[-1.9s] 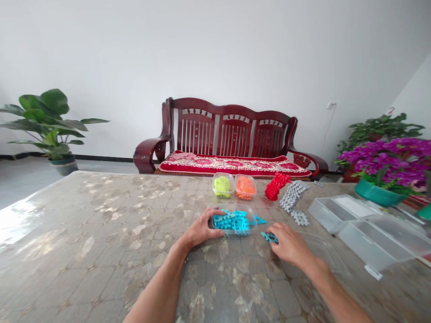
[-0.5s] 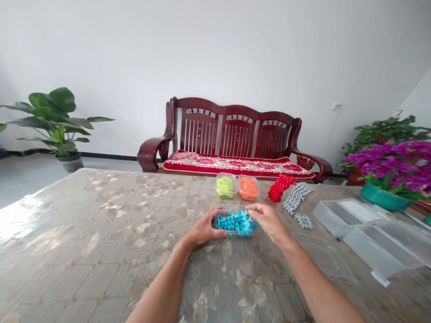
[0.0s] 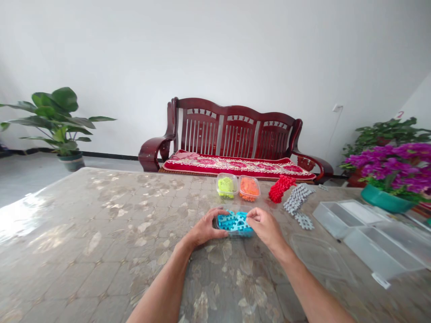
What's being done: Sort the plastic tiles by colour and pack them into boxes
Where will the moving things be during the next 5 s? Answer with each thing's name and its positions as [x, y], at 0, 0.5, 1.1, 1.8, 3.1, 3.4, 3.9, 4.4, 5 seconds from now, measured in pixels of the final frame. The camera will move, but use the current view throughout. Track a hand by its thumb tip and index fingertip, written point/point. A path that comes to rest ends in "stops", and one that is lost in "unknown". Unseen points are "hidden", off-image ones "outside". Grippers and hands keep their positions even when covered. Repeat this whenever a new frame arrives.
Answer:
blue plastic tile: [264, 222] [264, 222] [264, 222] [264, 221] [246, 219] hidden hidden hidden hidden
clear plastic lid: [323, 258] [323, 258] [323, 258] [323, 258] [323, 258] [323, 258] [323, 258] [328, 259] [246, 221]
left hand: [228, 236]/[228, 215] [229, 236]/[228, 214] [228, 235]/[224, 204] [228, 238]/[218, 201] unknown
right hand: [249, 219]/[248, 218] [247, 222]/[245, 225] [270, 210]/[266, 207] [271, 226]/[268, 226] [247, 215]/[245, 217] [261, 214]/[257, 214] [313, 271]/[304, 259] [313, 259]/[308, 256] [235, 235]/[232, 235]

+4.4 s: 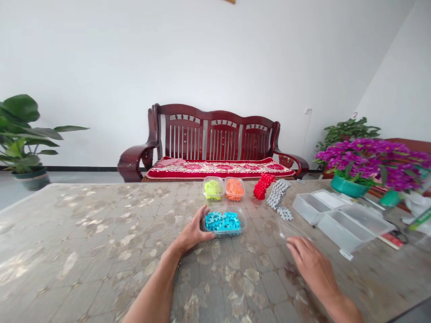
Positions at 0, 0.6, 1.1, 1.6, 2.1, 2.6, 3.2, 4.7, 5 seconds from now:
clear plastic tub of blue tiles: [224, 222] [221, 223] [223, 222] [223, 222] [224, 222] [224, 223] [231, 223] [191, 191] [193, 190]
clear plastic lid: [298, 240] [229, 218] [223, 214] [223, 216] [224, 216] [225, 217] [232, 217] [192, 186] [194, 185]
left hand: [216, 235]/[207, 205] [208, 217]/[206, 205] [213, 219]/[208, 205] [208, 217]/[206, 204] [205, 217]/[207, 206] [205, 216]/[208, 206] [228, 226]/[222, 213] [182, 184]/[180, 186] [190, 191]/[184, 184]
right hand: [291, 245]/[287, 243] [221, 233]/[219, 234] [240, 209]/[238, 200] [239, 210]/[233, 203] [240, 211]/[232, 205] [239, 212]/[231, 205] [245, 209]/[238, 207] [247, 214]/[242, 215] [244, 217]/[240, 215]

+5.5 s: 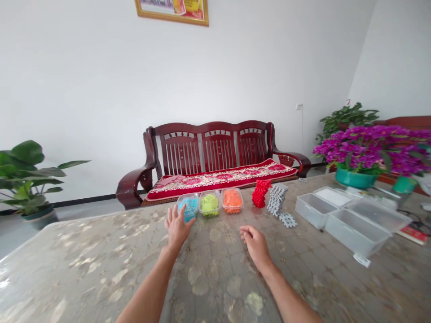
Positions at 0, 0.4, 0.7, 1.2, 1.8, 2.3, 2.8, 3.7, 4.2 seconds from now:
translucent box with hinged lid: [356, 232] [356, 232] [356, 232] [359, 236] [249, 267] [227, 248] [225, 245] [226, 248] hidden
left hand: [192, 217]/[185, 206] [226, 242]/[222, 229] [226, 243]/[224, 232] [227, 243]/[226, 234] [213, 232]/[220, 224] [208, 237]/[212, 229] [206, 231]/[212, 224] [205, 230]/[214, 225] unknown
right hand: [244, 231]/[240, 229] [257, 230]/[250, 221] [313, 218]/[317, 206] [371, 238]/[361, 234] [275, 275]/[263, 284] [258, 244]/[243, 234] [286, 222]/[294, 211] [284, 219]/[289, 210] [286, 220]/[287, 215]

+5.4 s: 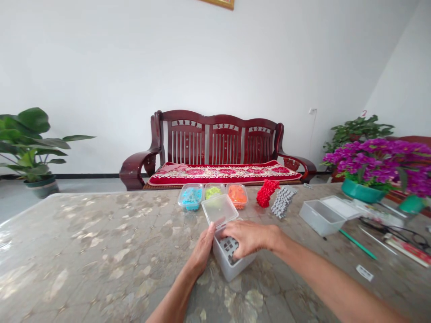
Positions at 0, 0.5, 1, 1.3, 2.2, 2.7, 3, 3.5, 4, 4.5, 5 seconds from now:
stack of grey tiles: [230, 248] [234, 253] [226, 260] stops
stack of grey tiles: [288, 191] [288, 191] [288, 191] [288, 191] [262, 215] [240, 235] [236, 249] [238, 250] [240, 251] [237, 249] [239, 256]
right hand: [235, 258]/[223, 245] [240, 257]/[237, 249] [245, 228]/[239, 225] [286, 190]/[295, 178] unknown

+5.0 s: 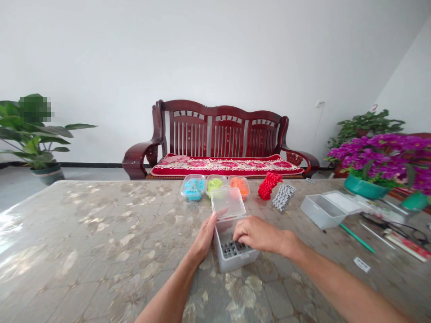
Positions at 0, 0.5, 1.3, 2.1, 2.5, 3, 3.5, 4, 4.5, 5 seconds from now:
stack of grey tiles: [285, 192] [285, 192] [285, 192] [285, 190] [286, 191] [246, 230] [237, 231] [230, 241] stops
left hand: [216, 214]/[227, 211] [214, 211]/[224, 208] [215, 216]/[215, 209] stops

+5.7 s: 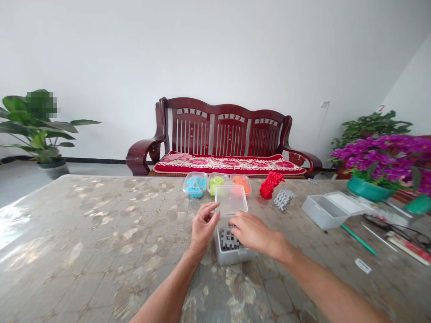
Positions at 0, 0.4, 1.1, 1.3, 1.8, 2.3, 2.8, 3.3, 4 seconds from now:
stack of grey tiles: [284, 197] [284, 197] [284, 197] [284, 197] [284, 197] [283, 195] [287, 193] [241, 222] [243, 225]
right hand: [234, 230]/[232, 233] [237, 236]/[233, 234] [230, 236]/[227, 237] [228, 238]/[227, 237] [287, 192]/[291, 186] [278, 196]/[287, 187] [280, 197]/[283, 186] [244, 234]/[231, 209] [246, 235]/[234, 213]

